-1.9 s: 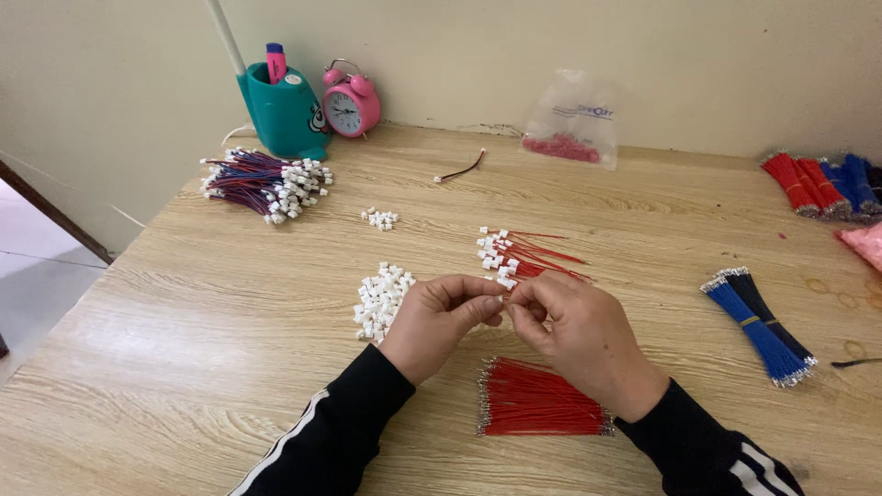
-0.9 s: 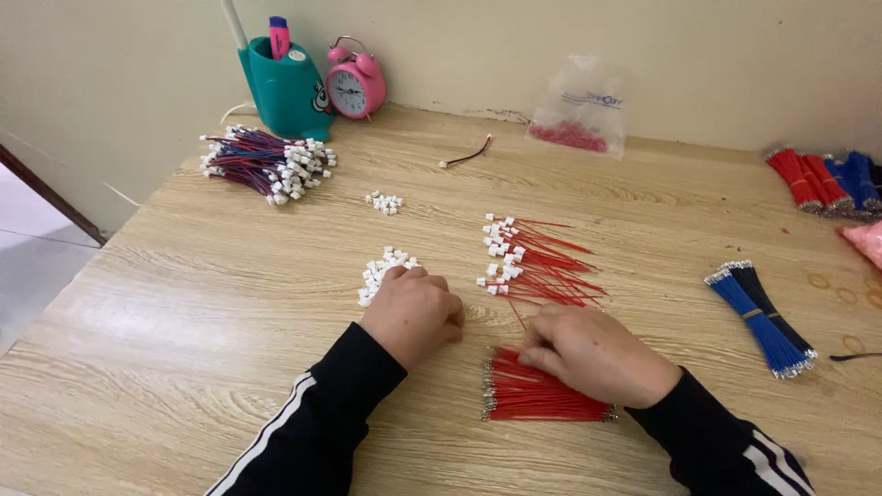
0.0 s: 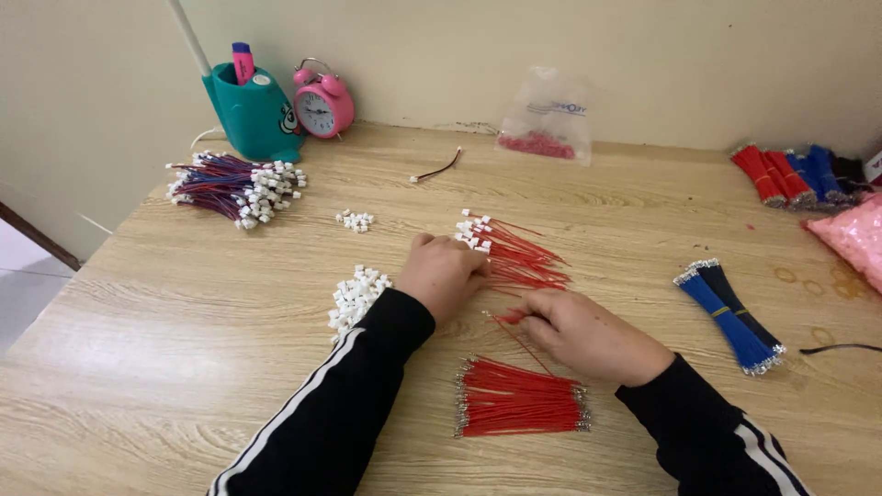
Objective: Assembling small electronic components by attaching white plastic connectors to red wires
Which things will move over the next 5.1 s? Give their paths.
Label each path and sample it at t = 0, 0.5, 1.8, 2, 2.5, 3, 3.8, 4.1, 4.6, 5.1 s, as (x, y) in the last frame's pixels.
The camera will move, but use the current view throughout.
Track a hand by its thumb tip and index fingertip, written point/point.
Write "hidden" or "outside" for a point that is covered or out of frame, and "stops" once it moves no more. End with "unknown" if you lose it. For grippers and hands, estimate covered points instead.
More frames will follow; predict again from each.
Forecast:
small bunch of red wires: (515, 320) (498, 293) (494, 298) (494, 295) (494, 295) (505, 284) (510, 290) (512, 291) (510, 293) (501, 295)
left hand: (485, 284)/(481, 277) (456, 304)/(462, 298) (480, 299)/(481, 285) (475, 300)/(475, 288) (474, 296)/(478, 295) (475, 292)/(481, 289) (463, 293)/(471, 282) (460, 291)/(471, 279) (466, 292)/(474, 282) (473, 296)/(478, 284)
right hand: (522, 323)/(510, 322) (499, 309)/(492, 319) (495, 304)/(486, 310) (498, 298)/(489, 308) (494, 297)/(489, 309) (493, 292)/(490, 292) (496, 297)/(492, 302) (496, 298)/(496, 304) (495, 304)/(498, 306) (482, 298)/(478, 300)

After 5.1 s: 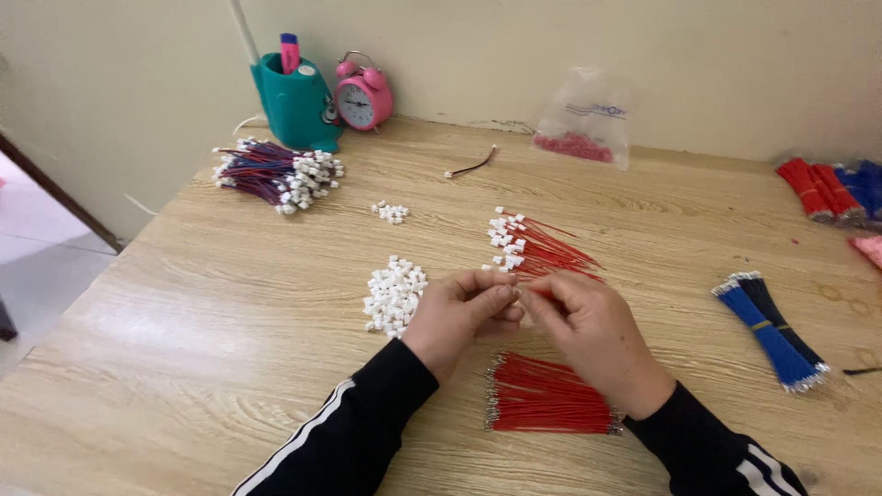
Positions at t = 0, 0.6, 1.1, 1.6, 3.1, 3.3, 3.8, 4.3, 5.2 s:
small bunch of red wires: (540, 292) (567, 257) (562, 279) (560, 267) (552, 285) (551, 286) (549, 289) stops
left hand: (509, 292)/(514, 280) (443, 293)/(448, 285) (440, 299)/(444, 285) (452, 310)/(452, 301) (509, 286)/(517, 279) (498, 281)/(512, 273) (500, 288)/(511, 277) (494, 277)/(509, 276) (498, 275)/(503, 294)
right hand: (522, 294)/(517, 296) (571, 255)/(552, 250) (562, 287)/(559, 295) (554, 265)/(550, 279) (538, 293)/(530, 291) (533, 289)/(525, 287) (534, 292)/(526, 291) (534, 293)/(525, 291) (525, 301)/(526, 299)

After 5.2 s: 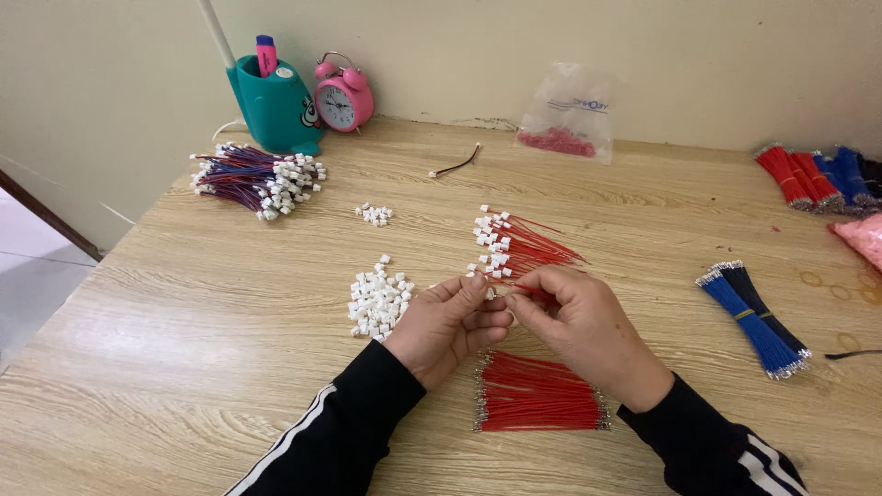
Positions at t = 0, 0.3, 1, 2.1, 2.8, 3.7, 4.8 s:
small bunch of red wires: (531, 292) (528, 299) (530, 287) (526, 265) (542, 242) (528, 267) (531, 271)
white plastic connector: (489, 293) (493, 294) (497, 284) (496, 269) hidden hidden hidden
left hand: (482, 275)/(488, 294) (488, 281)/(490, 298) (481, 278)/(482, 267) (487, 268)/(483, 251) (443, 289)/(437, 274) (501, 266)/(501, 260) (484, 261)/(495, 260)
right hand: (510, 300)/(511, 298) (510, 303)/(510, 303) (512, 289)/(508, 289) (506, 272)/(505, 272) (537, 245)/(527, 242) (504, 266)/(503, 269) (513, 274)/(511, 279)

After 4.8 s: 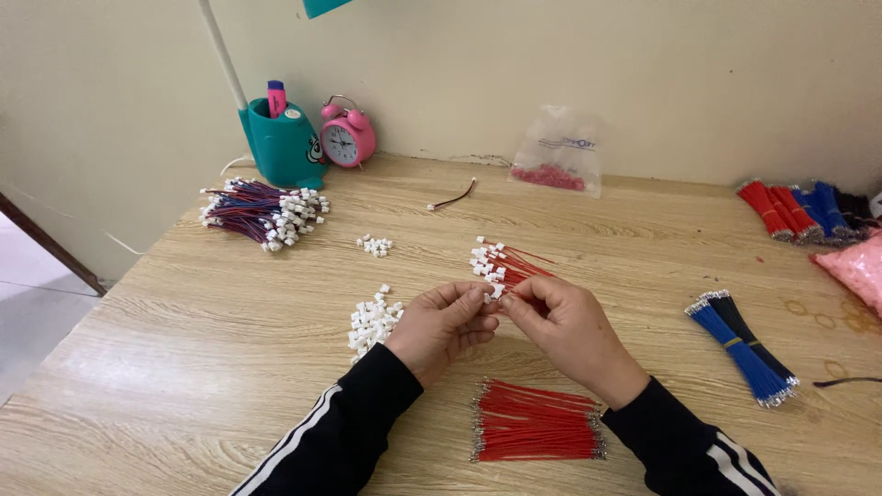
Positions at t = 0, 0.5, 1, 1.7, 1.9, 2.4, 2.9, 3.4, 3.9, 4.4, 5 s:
small bunch of red wires: (525, 300) (526, 301) (521, 306) (532, 275) (529, 281) (513, 304) (513, 301) (513, 301) (515, 302) (511, 304) (530, 290)
white plastic connector: hidden hidden hidden hidden hidden (497, 303) (484, 299) (487, 297) (489, 299) (494, 299) (508, 286)
left hand: (481, 291)/(491, 290) (486, 292)/(493, 290) (489, 295)/(494, 296) (391, 285)/(387, 282) (398, 279)/(394, 281) (494, 297)/(496, 293) (476, 290)/(489, 290) (477, 288)/(488, 291) (480, 290)/(491, 291) (486, 291)/(492, 293) (390, 266)/(390, 252)
right hand: (508, 303)/(507, 309) (510, 300)/(513, 308) (502, 303)/(502, 309) (531, 278)/(524, 273) (523, 290)/(526, 291) (503, 310)/(505, 313) (509, 301)/(501, 299) (504, 307)/(499, 307) (507, 306)/(507, 314) (505, 308)/(508, 312) (526, 288)/(524, 289)

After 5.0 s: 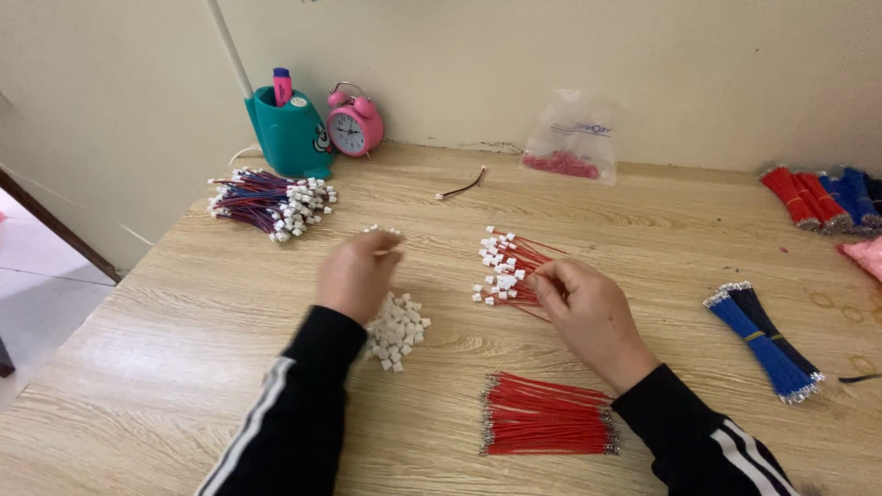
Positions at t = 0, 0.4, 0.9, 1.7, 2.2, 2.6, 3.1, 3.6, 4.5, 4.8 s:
small bunch of red wires: (543, 280) (546, 258) (540, 270) (523, 293) (522, 294) (521, 295) (519, 294) hidden hidden hidden
white plastic connector: hidden hidden hidden (495, 289) (496, 287) (499, 288) (503, 290) (477, 289) (479, 297) (479, 297)
thick bunch of red wires: hidden hidden hidden hidden hidden hidden hidden hidden (527, 362) (532, 329)
left hand: (400, 255)/(399, 240) (385, 281)/(391, 273) (388, 286)/(384, 281) (489, 288)/(495, 278) (490, 286)/(497, 278) (490, 285)/(496, 279) (496, 289)/(500, 284) (503, 296)/(506, 271) (490, 328)/(504, 314) (504, 366)/(499, 329)
right hand: (538, 278)/(536, 279) (547, 263)/(537, 264) (537, 277)/(541, 283) (513, 294)/(510, 293) (514, 296)/(512, 296) (516, 295)/(514, 300) (509, 298)/(512, 302) (528, 369)/(533, 343) (517, 387)/(529, 375) (523, 341)/(528, 348)

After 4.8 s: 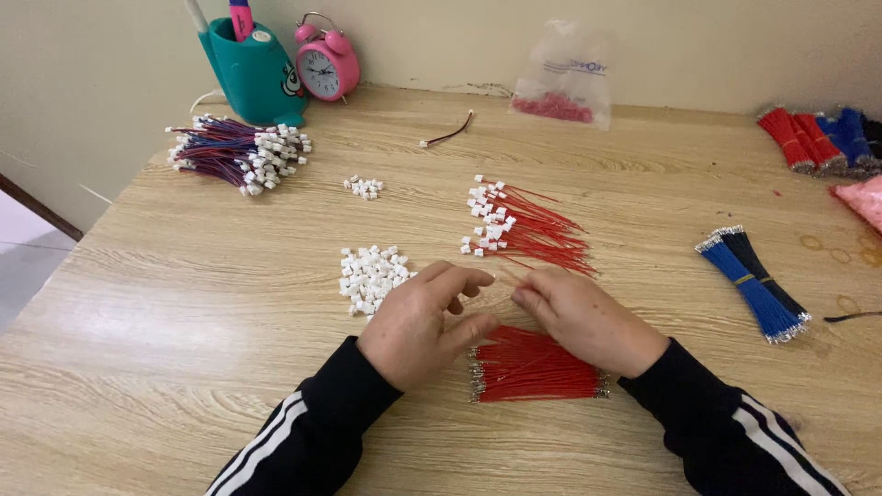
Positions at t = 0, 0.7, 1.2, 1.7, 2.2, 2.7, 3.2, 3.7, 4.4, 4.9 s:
thick bunch of red wires: (521, 281) (521, 337) (534, 270) (532, 274) (518, 261) (526, 261) (539, 249) (534, 245) (536, 245) (534, 253)
white plastic connector: hidden hidden hidden hidden hidden hidden hidden (509, 257) (498, 250) (490, 255)
left hand: (493, 319)/(488, 282) (504, 396)/(482, 311) (537, 392)/(522, 322) (488, 269)/(470, 217) (427, 244)/(429, 221) (419, 283)/(414, 274) (511, 260)/(512, 249) (510, 263)/(509, 257) (492, 255)/(496, 252) (483, 244)/(494, 247)
right hand: (512, 293)/(517, 301) (528, 346)/(541, 347) (546, 284)/(535, 291) (535, 289)/(524, 294) (514, 266)/(506, 267) (515, 274)/(512, 266) (528, 259)/(526, 265) (516, 255)/(522, 269) (524, 259)/(524, 264) (515, 264)/(514, 269)

